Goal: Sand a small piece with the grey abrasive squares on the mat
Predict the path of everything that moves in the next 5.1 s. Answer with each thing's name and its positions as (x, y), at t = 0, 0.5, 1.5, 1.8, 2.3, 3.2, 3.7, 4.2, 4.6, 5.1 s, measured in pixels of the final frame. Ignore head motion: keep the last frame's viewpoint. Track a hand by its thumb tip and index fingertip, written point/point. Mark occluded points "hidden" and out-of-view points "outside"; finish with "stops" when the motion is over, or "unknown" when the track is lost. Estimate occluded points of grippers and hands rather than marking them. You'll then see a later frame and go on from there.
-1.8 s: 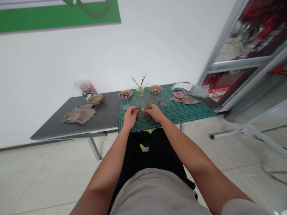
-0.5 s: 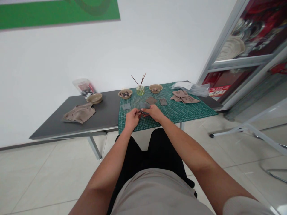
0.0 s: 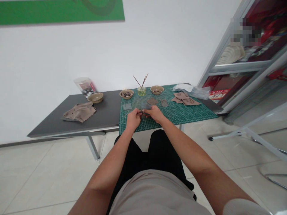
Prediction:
left hand: (140, 114)/(141, 116) (139, 114)/(141, 115) (139, 110)/(137, 108) (140, 110)/(137, 109) (140, 111)/(139, 110) (140, 110)/(138, 108) (141, 111)/(138, 111) (141, 112)/(141, 110) stops
right hand: (141, 110)/(143, 112) (142, 111)/(143, 111) (143, 110)/(145, 101) (145, 108)/(144, 105) (146, 106)/(147, 105) (142, 111)/(139, 108) stops

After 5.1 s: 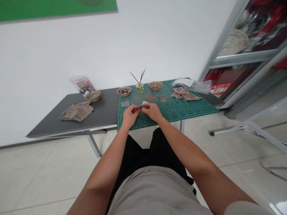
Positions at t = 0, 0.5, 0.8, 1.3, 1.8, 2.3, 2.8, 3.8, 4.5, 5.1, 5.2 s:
grey abrasive square with pale backing: (145, 103) (145, 105) (144, 107) (144, 107) (144, 107) (144, 107) (144, 108) (143, 108) (142, 109) stops
left hand: (140, 110)/(140, 109) (143, 113)/(147, 110) (142, 112)/(143, 111) (142, 110)/(144, 108) (142, 110)/(143, 107) (142, 110)/(143, 107) (142, 110)/(142, 107) (139, 110)/(139, 112) (139, 111)/(139, 111) (138, 111)/(140, 107) (138, 111)/(139, 106)
right hand: (142, 109)/(139, 107) (148, 109)/(146, 108) (146, 110)/(145, 110) (145, 109)/(146, 111) (146, 110)/(146, 112) (146, 109)/(146, 111) (146, 109)/(146, 110) (146, 109)/(146, 110) (143, 109)/(142, 109) (142, 111)/(141, 112) (141, 110)/(140, 110)

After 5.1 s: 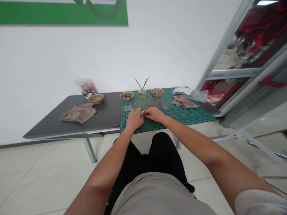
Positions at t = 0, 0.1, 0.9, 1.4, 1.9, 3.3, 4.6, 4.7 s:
right hand: (144, 116)/(143, 117) (143, 115)/(142, 115) (147, 113)/(147, 114) (145, 115)/(145, 116) (146, 113)/(146, 113) (152, 111)/(151, 112) (150, 114)/(148, 114) (148, 112)/(146, 112)

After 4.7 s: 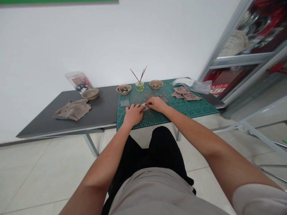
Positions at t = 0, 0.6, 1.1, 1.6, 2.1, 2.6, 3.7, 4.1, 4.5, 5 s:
grey abrasive square with pale backing: (144, 106) (141, 106) (142, 108) (145, 100) (144, 101) (143, 106) stops
left hand: (142, 111)/(145, 109) (141, 107)/(141, 102) (131, 104)/(132, 103) (134, 105)/(132, 102) (136, 107)/(135, 106) (137, 108)/(136, 107) (135, 108)/(135, 107) stops
right hand: (147, 106)/(145, 107) (143, 105)/(141, 104) (140, 112)/(140, 106) (143, 104)/(144, 99) (142, 104)/(145, 104) (137, 101)/(139, 104) (135, 105)/(138, 105) stops

